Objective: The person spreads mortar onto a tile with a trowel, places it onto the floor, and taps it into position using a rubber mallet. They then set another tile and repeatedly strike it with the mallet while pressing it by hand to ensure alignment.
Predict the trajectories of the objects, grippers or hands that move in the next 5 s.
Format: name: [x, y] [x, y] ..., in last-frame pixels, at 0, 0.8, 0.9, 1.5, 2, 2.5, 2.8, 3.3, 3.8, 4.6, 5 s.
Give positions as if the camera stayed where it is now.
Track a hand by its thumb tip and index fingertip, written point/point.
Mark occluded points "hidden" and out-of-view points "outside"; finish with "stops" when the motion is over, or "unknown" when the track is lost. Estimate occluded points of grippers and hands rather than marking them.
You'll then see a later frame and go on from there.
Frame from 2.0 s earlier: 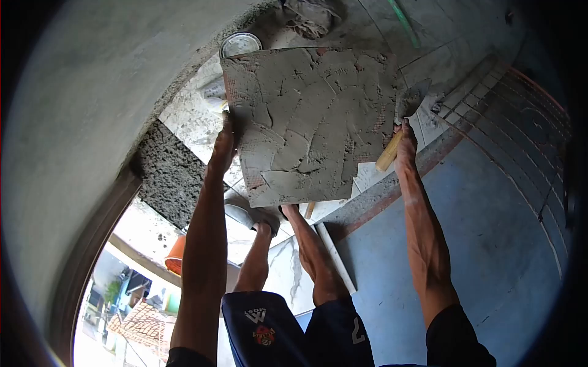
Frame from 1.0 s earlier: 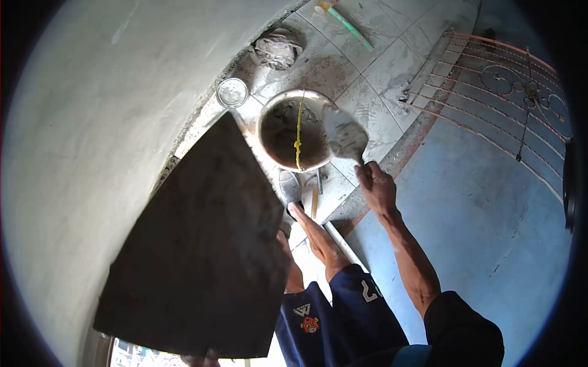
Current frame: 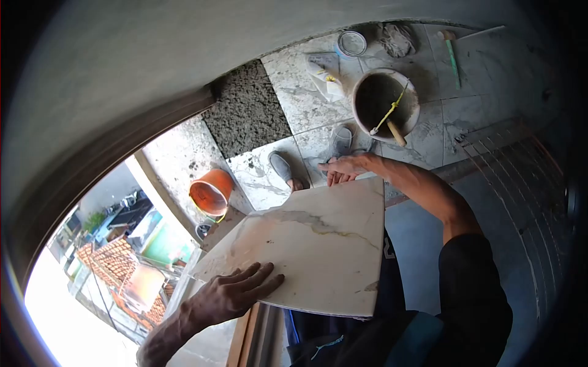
notched white marble-pattern tile: [303, 250] [196, 250] [190, 246] [166, 271] [223, 177] [237, 152] [241, 151] [242, 142] stops
left hand: [257, 293]/[280, 275] [196, 303]/[199, 286] [184, 296]/[186, 279] [165, 319]/[123, 307] [225, 214]/[226, 208] [248, 175]/[248, 173] [252, 172]/[254, 172] [253, 165]/[256, 166] [252, 161]/[259, 164] stops
right hand: [319, 166]/[331, 183] [244, 192]/[258, 194] [239, 193]/[253, 196] [205, 204]/[219, 209] [226, 118]/[234, 102] [231, 110]/[235, 98] [229, 110]/[231, 97] [227, 102]/[228, 88] [225, 103]/[226, 90] [225, 98]/[225, 87] [225, 97]/[226, 83]

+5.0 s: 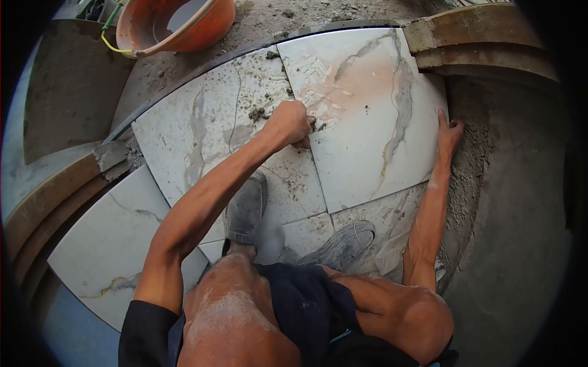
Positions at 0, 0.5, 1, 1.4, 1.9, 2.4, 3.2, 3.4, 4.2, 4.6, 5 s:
notched white marble-pattern tile: [366, 112] [376, 111] [375, 111] [365, 111] [371, 113] [371, 118] [401, 133] [405, 137] [393, 128] [396, 132] [388, 125]
left hand: [312, 121]/[298, 134] [317, 120]/[303, 139] [313, 116]/[302, 134] [316, 114]/[307, 134] [315, 116]/[305, 133] [295, 95]/[275, 76] [322, 168]/[306, 135] [321, 166]/[306, 134] [303, 144]/[298, 129] [310, 133]/[309, 120] [307, 130]/[307, 123]
right hand: [437, 110]/[450, 120] [438, 112]/[448, 115] [436, 109]/[445, 107] [440, 107]/[448, 109] [422, 183]/[422, 181] [401, 194]/[401, 198] [394, 193]/[396, 190] [396, 196]/[397, 193] [402, 189]/[396, 186] [415, 186]/[409, 176] [409, 178]/[395, 177]

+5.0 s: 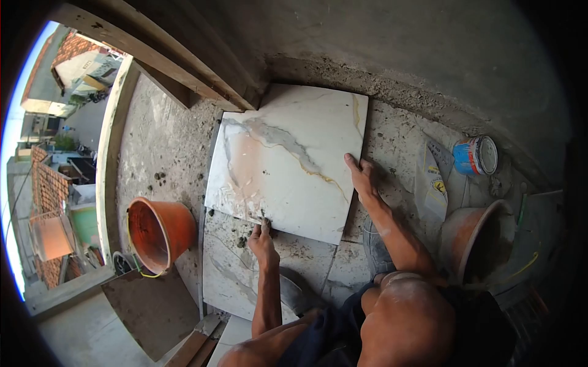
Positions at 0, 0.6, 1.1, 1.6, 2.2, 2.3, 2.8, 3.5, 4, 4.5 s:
left hand: [263, 222]/[263, 216] [266, 215]/[267, 227] [269, 216]/[259, 229] [270, 216]/[259, 230] [267, 214]/[260, 231] [268, 215]/[259, 233] [265, 215]/[255, 231] [268, 213]/[261, 229] [267, 216]/[261, 229] [269, 209]/[240, 198]
right hand: [347, 155]/[349, 163] [347, 154]/[358, 169] [342, 153]/[358, 171] [342, 154]/[361, 171] [303, 128]/[326, 137] [291, 145]/[309, 154] [290, 176]/[305, 182] [268, 209]/[288, 209] [263, 201]/[284, 205] [166, 198]/[190, 196]

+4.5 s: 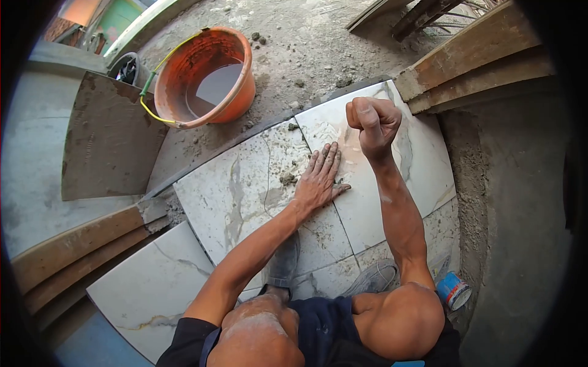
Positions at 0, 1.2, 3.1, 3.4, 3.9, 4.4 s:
rubber mallet with green handle: [428, 347] [428, 347] [428, 347] [428, 347] [472, 354] outside
left hand: [349, 187]/[337, 151] [346, 189]/[337, 160] [305, 104]/[315, 83] [209, 39]/[232, 10] [329, 120]/[365, 85] [369, 214]/[363, 190]
right hand: [358, 98]/[367, 125] [336, 120]/[357, 133] [384, 366]/[380, 366] [406, 348]/[406, 349] [436, 340]/[435, 337] outside

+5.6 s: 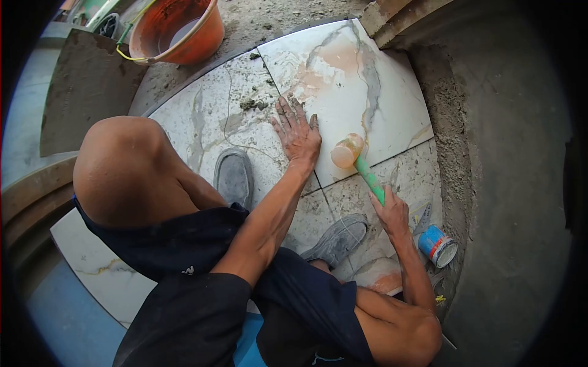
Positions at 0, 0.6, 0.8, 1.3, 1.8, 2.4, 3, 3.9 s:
rubber mallet with green handle: [362, 170] [362, 123] [349, 112] [330, 78] [350, 59] [355, 57] [361, 63] [325, 58]
left hand: [314, 118]/[291, 99] [312, 116]/[291, 98] [312, 116]/[292, 98] [297, 90]/[271, 75] [297, 78]/[273, 60] stops
right hand: [371, 196]/[383, 195] [358, 151]/[366, 155] [350, 138]/[361, 141] [337, 111]/[351, 111] [346, 80]/[359, 87] [353, 79]/[362, 88] [356, 81]/[364, 91] [329, 84]/[340, 89]

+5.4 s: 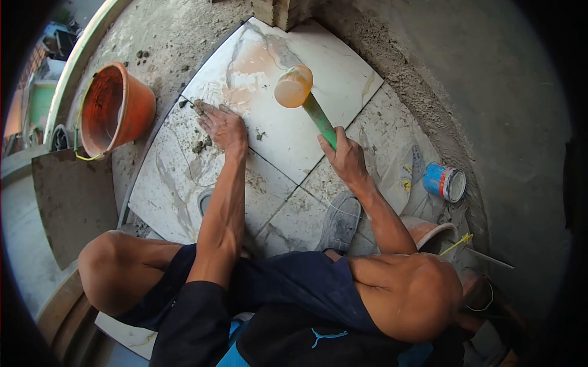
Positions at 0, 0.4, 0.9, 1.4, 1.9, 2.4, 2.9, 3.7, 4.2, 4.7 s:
rubber mallet with green handle: [312, 110] [304, 130] [343, 121] [343, 112] [337, 102] [345, 114] [334, 127] [339, 137] [346, 124] [359, 104]
left hand: [223, 105]/[198, 102] [227, 103]/[200, 102] [269, 111]/[244, 96] [264, 110]/[239, 97] [262, 111]/[239, 98] [279, 122]/[255, 105] unknown
right hand: [318, 139]/[333, 140] [321, 156]/[336, 154] [347, 145]/[359, 151] [347, 138]/[359, 144] [340, 125]/[352, 130] [346, 142]/[354, 146] [344, 150]/[354, 151] [347, 165]/[360, 166] [350, 155]/[362, 159] [357, 133]/[367, 140]

